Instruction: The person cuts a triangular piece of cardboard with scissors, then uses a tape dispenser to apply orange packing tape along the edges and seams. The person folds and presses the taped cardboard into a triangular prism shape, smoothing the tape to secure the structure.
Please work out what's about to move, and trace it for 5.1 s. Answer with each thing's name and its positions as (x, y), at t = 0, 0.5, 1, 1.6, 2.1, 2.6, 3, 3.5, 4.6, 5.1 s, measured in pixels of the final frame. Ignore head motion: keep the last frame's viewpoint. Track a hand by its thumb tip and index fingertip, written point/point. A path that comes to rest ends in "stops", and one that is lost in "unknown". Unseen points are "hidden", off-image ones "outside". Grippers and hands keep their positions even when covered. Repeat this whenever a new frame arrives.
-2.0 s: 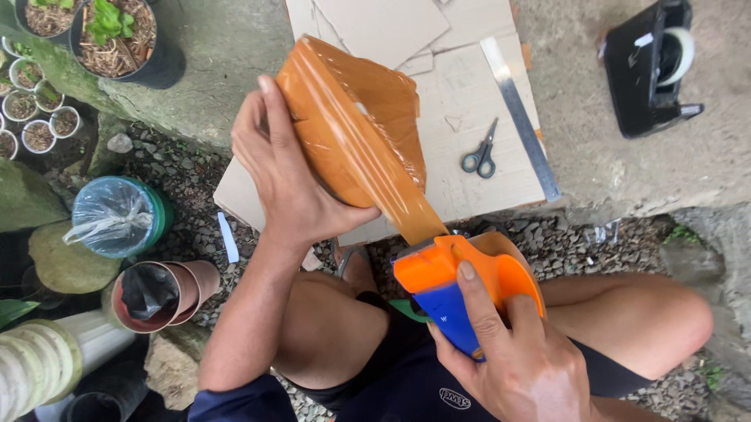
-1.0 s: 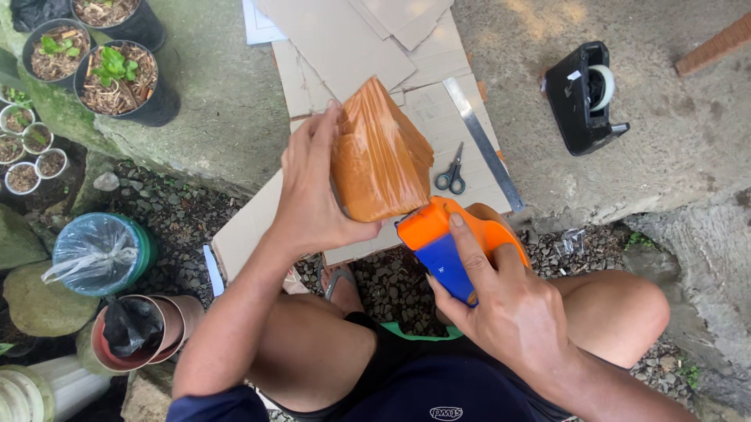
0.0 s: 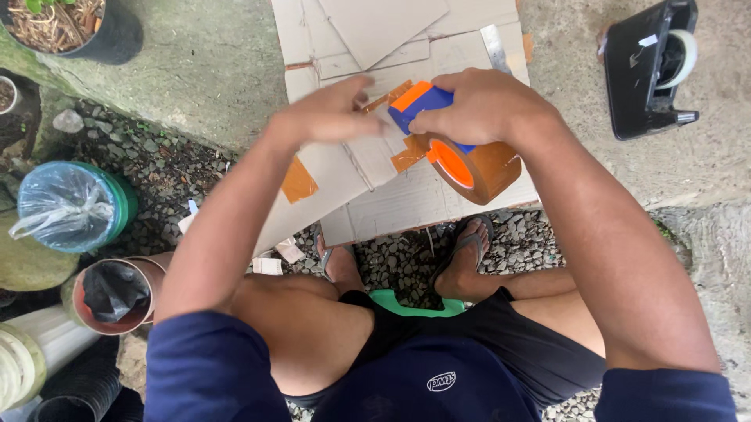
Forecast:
triangular cardboard prism with orange tape: (323, 170) (300, 176) (301, 175) (301, 166) stops
orange and blue packing tape dispenser: (455, 138) (443, 138) (483, 212) (473, 213) (465, 195) (471, 202) (469, 201) (481, 200) (480, 190) (538, 99)
left hand: (387, 133)/(371, 78) (409, 164)/(358, 78) (404, 156)/(353, 77) (406, 158)/(354, 77) (402, 161)/(357, 75) (428, 157)/(366, 73) (420, 158)/(369, 76) (420, 157)/(371, 76) (421, 146)/(366, 79) (410, 130)/(337, 39)
right hand: (415, 134)/(435, 101) (410, 138)/(439, 78) (456, 221)/(477, 153) (447, 216)/(466, 158) (434, 191)/(440, 150) (439, 198)/(448, 150) (437, 187)/(439, 155) (447, 192)/(458, 151) (438, 191)/(451, 185) (491, 132)/(527, 70)

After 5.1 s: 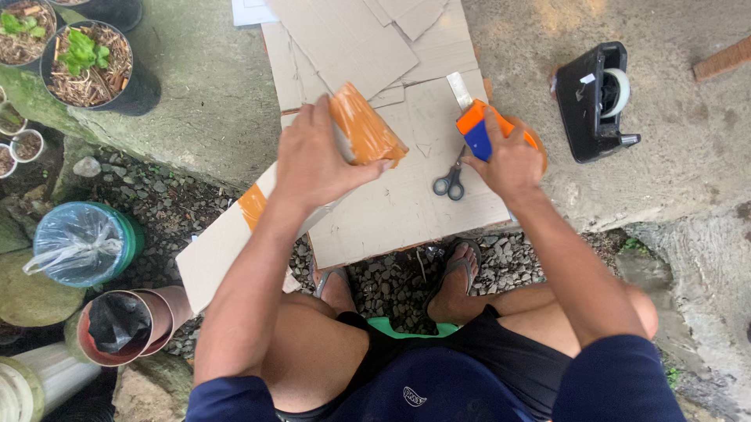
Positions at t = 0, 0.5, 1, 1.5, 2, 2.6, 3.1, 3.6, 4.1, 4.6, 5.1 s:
triangular cardboard prism with orange tape: (293, 197) (443, 234) (464, 288) (440, 399) (446, 323) (426, 344) (431, 333) (439, 339) (437, 331) (433, 339) (429, 337)
orange and blue packing tape dispenser: (499, 135) (488, 160) stops
left hand: (386, 166)/(322, 96) (434, 273)/(395, 131) (475, 360)/(415, 203) outside/(451, 258) (430, 387)/(415, 284) (444, 402)/(376, 300) (435, 378)/(373, 317) (449, 378)/(386, 319) (453, 369)/(391, 319) (449, 389)/(389, 305) (433, 379)/(375, 303)
right hand: (464, 164)/(489, 111) (548, 295)/(525, 205) (506, 323)/(521, 266) outside/(549, 381) (408, 377)/(479, 300) (427, 412)/(484, 291) (436, 388)/(483, 290) (479, 401)/(459, 381) (473, 388)/(459, 366) (470, 383)/(456, 369) (438, 362)/(461, 351)

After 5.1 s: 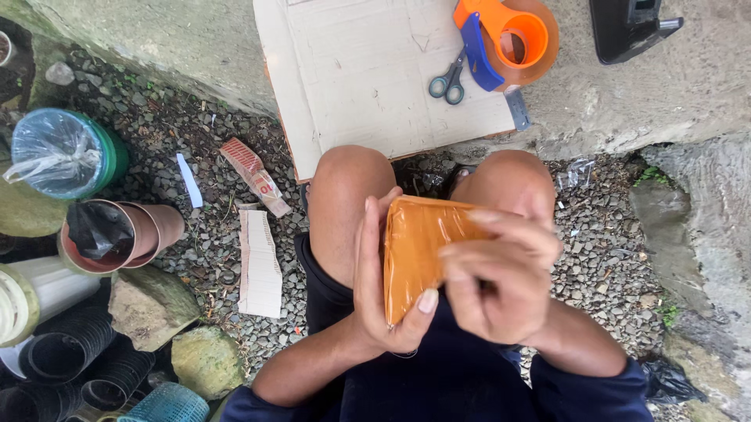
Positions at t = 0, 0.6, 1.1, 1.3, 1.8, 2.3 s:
triangular cardboard prism with orange tape: (425, 244) (428, 249) (425, 256) (423, 255) (421, 267) (422, 269)
left hand: (426, 288)/(365, 203) (419, 302)/(359, 212) (425, 309)/(363, 217) (420, 307)/(363, 218) (434, 312)/(379, 222) (447, 316)/(394, 223)
right hand: (433, 273)/(461, 259) (448, 268)/(489, 197) (492, 233)/(474, 212) (482, 245)/(474, 217) (456, 255)/(430, 226) (446, 256)/(428, 225)

